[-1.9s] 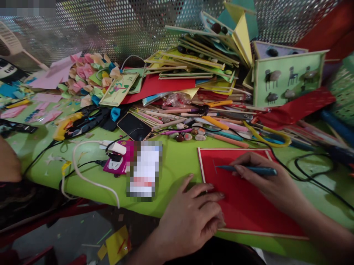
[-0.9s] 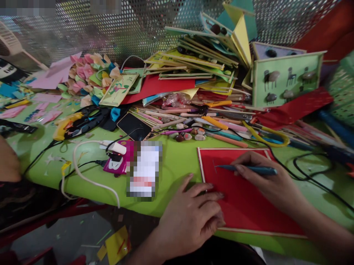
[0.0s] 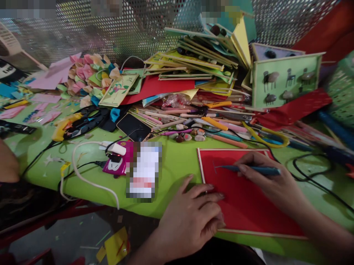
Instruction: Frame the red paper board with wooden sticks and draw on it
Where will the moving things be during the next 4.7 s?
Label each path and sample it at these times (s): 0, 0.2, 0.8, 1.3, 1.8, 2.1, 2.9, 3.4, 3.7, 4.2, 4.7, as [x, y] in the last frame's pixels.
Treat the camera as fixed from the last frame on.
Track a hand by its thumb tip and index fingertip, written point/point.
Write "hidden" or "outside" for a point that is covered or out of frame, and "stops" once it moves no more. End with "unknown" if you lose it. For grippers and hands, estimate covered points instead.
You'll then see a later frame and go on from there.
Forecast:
blue pen: [251, 169] [251, 169] [252, 170] [253, 171] [254, 172] [256, 167] [247, 165] [245, 163] [244, 163] [246, 167] [249, 171]
right hand: [235, 164]/[240, 172] [237, 164]/[241, 171] [239, 165]/[242, 172] [239, 166]/[243, 173] [238, 166]/[243, 174] [245, 161]/[244, 164] [236, 162]/[240, 164] [234, 161]/[237, 162] [233, 161]/[237, 163] [235, 164]/[239, 168] [237, 167]/[242, 171]

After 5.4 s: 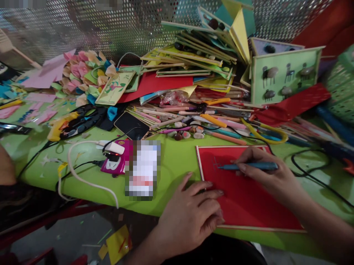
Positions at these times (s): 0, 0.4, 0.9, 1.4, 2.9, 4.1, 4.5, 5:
blue pen: [248, 166] [248, 167] [252, 163] [247, 162] [252, 162] [256, 165] [258, 163] [256, 165]
right hand: [235, 163]/[240, 167] [236, 163]/[241, 167] [239, 160]/[243, 165] [236, 160]/[240, 164] [240, 157]/[246, 163] [243, 161]/[248, 166] [247, 158]/[251, 164] [243, 162]/[248, 167]

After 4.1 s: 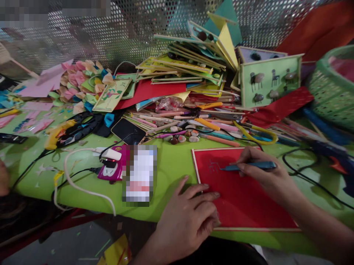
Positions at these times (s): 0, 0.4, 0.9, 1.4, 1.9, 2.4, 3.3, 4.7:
blue pen: [248, 166] [250, 164] [249, 166] [249, 167] [251, 161] [233, 158] [232, 158] [236, 157]
right hand: [236, 163]/[242, 168] [240, 160]/[244, 166] [237, 163]/[242, 168] [237, 163]/[242, 167] [240, 162]/[237, 155] [220, 157]/[226, 159] [219, 157]/[225, 160] [222, 156]/[229, 159]

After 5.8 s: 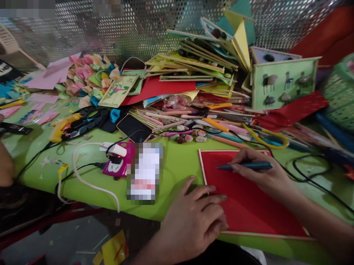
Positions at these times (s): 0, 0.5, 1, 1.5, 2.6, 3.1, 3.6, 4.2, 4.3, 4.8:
blue pen: [246, 166] [246, 164] [253, 165] [252, 165] [253, 158] [243, 162] stops
right hand: [230, 164]/[236, 167] [231, 161]/[238, 165] [238, 161]/[244, 166] [236, 163]/[242, 167] [240, 156]/[241, 156] [230, 161]/[233, 162] [227, 162]/[231, 163] [227, 160]/[231, 162] [227, 160]/[232, 162] [229, 159]/[234, 162]

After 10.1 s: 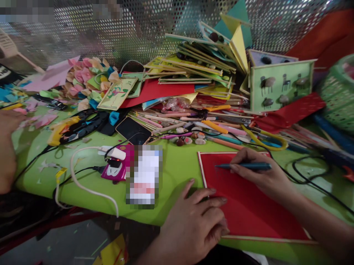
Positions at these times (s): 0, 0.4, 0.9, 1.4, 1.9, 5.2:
left hand: [226, 225]/[224, 221] [228, 226]/[224, 222] [227, 225]/[224, 222] [227, 226]/[223, 222] [225, 224]/[223, 222] outside/[305, 244]

